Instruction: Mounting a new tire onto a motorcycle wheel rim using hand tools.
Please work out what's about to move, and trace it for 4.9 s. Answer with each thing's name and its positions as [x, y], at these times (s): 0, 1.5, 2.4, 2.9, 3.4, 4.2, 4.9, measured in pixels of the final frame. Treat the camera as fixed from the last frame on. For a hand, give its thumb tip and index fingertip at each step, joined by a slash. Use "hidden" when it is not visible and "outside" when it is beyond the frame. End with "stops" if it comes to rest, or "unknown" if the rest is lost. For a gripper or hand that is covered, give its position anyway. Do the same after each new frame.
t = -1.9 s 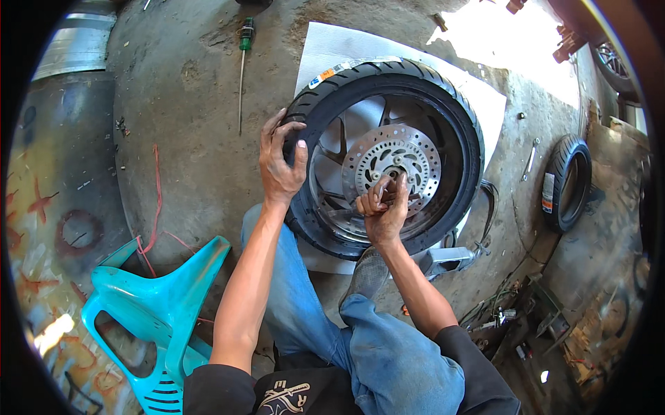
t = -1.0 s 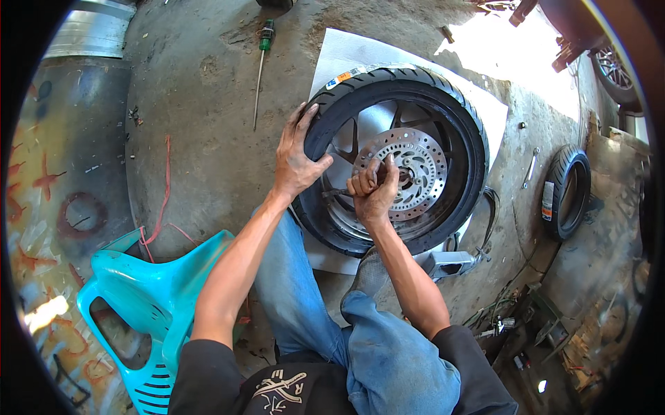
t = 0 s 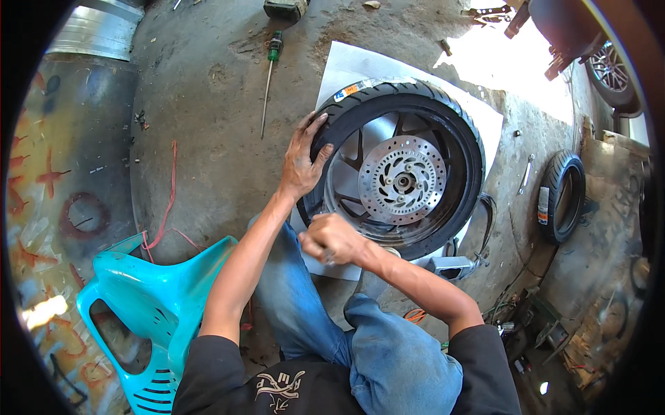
metal tire lever: [323, 245] [286, 208] [379, 147] [373, 142] [374, 143] [385, 133] [380, 156]
left hand: [335, 148]/[323, 116] [351, 231]/[356, 212] [357, 231]/[356, 217] stops
right hand: [300, 240]/[323, 247] [258, 209]/[277, 214] [425, 131]/[410, 142] [406, 122]/[395, 134] [405, 129]/[396, 134] [404, 115]/[399, 117] [415, 153]/[392, 148]

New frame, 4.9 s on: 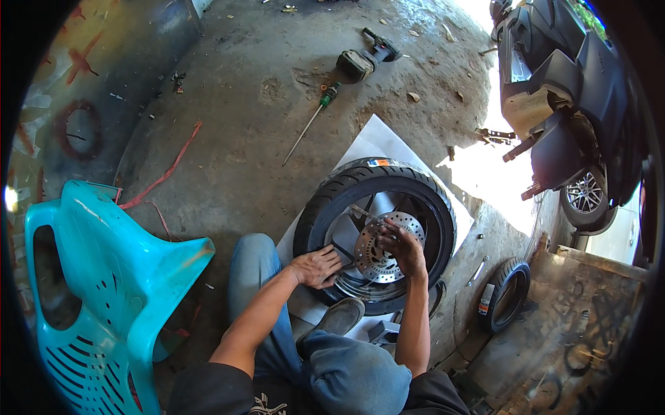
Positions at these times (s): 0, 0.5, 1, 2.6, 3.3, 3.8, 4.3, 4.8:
metal tire lever: [378, 222] [377, 227] [308, 192] [405, 221] [419, 187] [398, 148] [432, 245] [404, 222]
left hand: [334, 278]/[337, 266] [335, 279]/[336, 268] [329, 280]/[332, 268] [326, 245]/[327, 237] [325, 248]/[324, 240] [324, 250]/[323, 243] [326, 248]/[324, 240] [326, 246]/[324, 237]
right hand: [408, 228]/[388, 219] [396, 232]/[386, 227] [292, 168]/[295, 166] [426, 236]/[411, 233] [412, 159]/[404, 176] [395, 121]/[394, 136] [448, 272]/[436, 261] [401, 248]/[405, 235]

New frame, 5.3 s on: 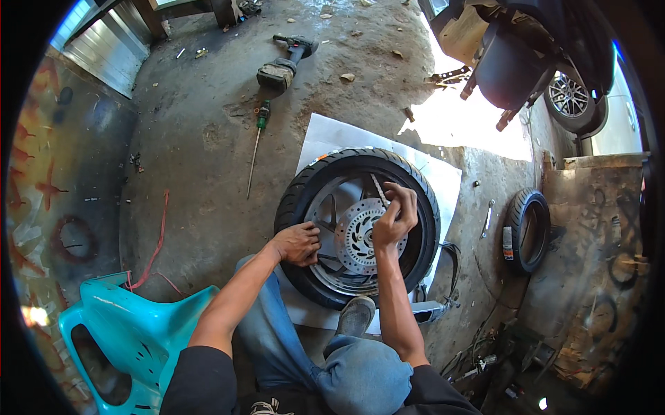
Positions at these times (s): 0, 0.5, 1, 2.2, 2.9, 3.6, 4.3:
metal tire lever: [383, 197] [369, 139] [371, 137] [394, 220] [392, 202] [413, 172] [404, 139]
left hand: [315, 256]/[311, 249] [312, 262]/[307, 256] [312, 225]/[323, 215] [312, 216]/[319, 208] [314, 216]/[319, 207] [312, 216]/[318, 207] [310, 219]/[313, 209]
right hand: [398, 197]/[389, 189] [372, 85]/[364, 89] [374, 83]/[365, 85] [400, 241]/[398, 244] [395, 214]/[399, 209] [414, 166]/[419, 155] [398, 95]/[397, 92]

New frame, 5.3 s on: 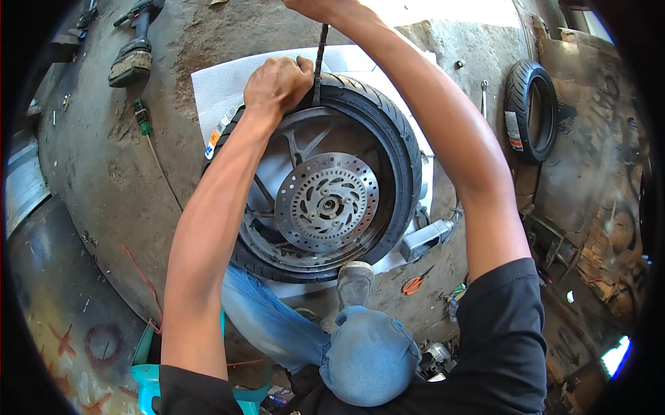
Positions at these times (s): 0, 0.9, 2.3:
metal tire lever: [321, 50] [367, 162] [378, 80]
left hand: [304, 58]/[287, 77] [296, 63]/[284, 80] [297, 72]/[283, 79]
right hand: outside [376, 182]/[372, 190] [385, 60]/[394, 60]

